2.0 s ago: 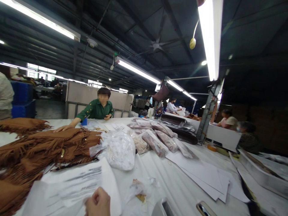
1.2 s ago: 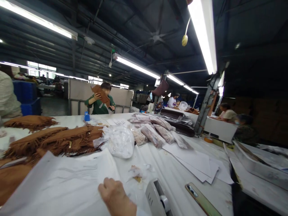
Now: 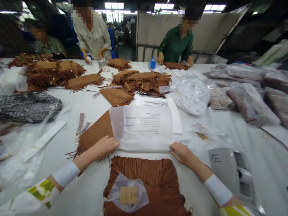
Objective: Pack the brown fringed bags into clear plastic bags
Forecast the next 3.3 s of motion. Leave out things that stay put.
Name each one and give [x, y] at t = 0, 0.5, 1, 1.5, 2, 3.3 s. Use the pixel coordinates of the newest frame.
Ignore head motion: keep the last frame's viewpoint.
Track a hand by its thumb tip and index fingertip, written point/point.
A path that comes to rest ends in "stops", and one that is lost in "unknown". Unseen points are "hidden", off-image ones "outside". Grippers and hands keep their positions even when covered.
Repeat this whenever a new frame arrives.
clear printed plastic bag: [143, 128] [144, 142] [145, 150] [143, 161] [142, 175] [144, 177]
brown fringed bag with tag: [144, 187] [144, 187] [144, 187] [144, 187] [151, 194] [150, 192]
left hand: [114, 149]/[114, 150] [111, 160]/[114, 163] [113, 176]/[109, 174] [108, 183]/[101, 190] [105, 213]/[98, 213] [105, 202]/[103, 202]
right hand: [172, 151]/[172, 153] [175, 170]/[176, 173] [176, 176]/[178, 177] [178, 190]/[183, 196] [187, 210]/[190, 212] outside

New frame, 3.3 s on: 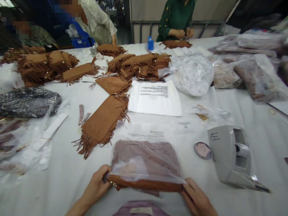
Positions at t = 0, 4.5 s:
clear printed plastic bag: [145, 156] [138, 177]
brown fringed bag with tag: [145, 166] [140, 161]
left hand: [111, 177]/[109, 177] outside/[140, 200]
right hand: [183, 190]/[179, 188] [149, 184]/[150, 167]

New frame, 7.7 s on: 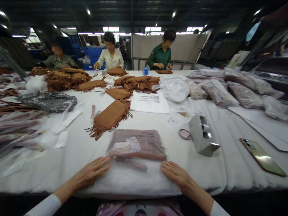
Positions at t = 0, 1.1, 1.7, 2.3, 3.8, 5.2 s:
clear printed plastic bag: [135, 161] [135, 153] [134, 153] [132, 153] stops
piece of clear tape: hidden hidden hidden hidden [218, 148] [152, 146]
left hand: [99, 168]/[110, 167] [105, 150]/[108, 151] [106, 152]/[104, 156] [150, 176]/[153, 157] [148, 174]/[153, 161] [148, 173]/[151, 159]
right hand: [170, 175]/[161, 169] [166, 148]/[163, 152] [161, 149]/[162, 153] [162, 148]/[164, 150] [223, 149]/[220, 152] [157, 147]/[156, 150]

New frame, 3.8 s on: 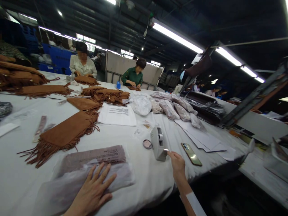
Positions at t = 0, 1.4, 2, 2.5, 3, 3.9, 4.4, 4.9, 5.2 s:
clear printed plastic bag: [90, 175] [91, 172] [92, 171] [93, 169] [91, 171] [92, 177] [92, 176] [93, 175] [97, 171]
piece of clear tape: [166, 151] [116, 158] [118, 147] hidden hidden hidden hidden hidden hidden
piece of clear tape: hidden hidden hidden hidden hidden [163, 147] [165, 157] [164, 158] [125, 159]
left hand: [110, 192]/[116, 175] [109, 191]/[114, 173] [108, 190]/[115, 173] [83, 191]/[86, 172] [53, 177]/[52, 187] [40, 197]/[56, 182] unknown
right hand: [168, 151]/[168, 153] [121, 159]/[120, 161] [116, 147]/[120, 147] [105, 165]/[111, 173] [105, 165]/[110, 173] [165, 144]/[164, 148] [166, 156]/[165, 159] [163, 160]/[164, 163] [125, 159]/[127, 160]

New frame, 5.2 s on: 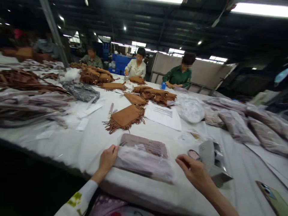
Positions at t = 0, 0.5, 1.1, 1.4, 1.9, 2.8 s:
clear printed plastic bag: [143, 157] [143, 158] [139, 157] [141, 156] [142, 149] [142, 156]
piece of clear tape: [175, 160] [125, 145] [119, 143] [121, 141] hidden hidden
left hand: [116, 146]/[115, 151] [117, 146]/[115, 150] [117, 145]/[116, 150] [117, 145]/[116, 151] [117, 147]/[117, 152] [121, 143]/[114, 139]
right hand: [177, 160]/[177, 162] [130, 150]/[130, 151] [124, 144]/[123, 144] [125, 141]/[124, 134] [119, 162]/[117, 146] [164, 153]/[172, 152]

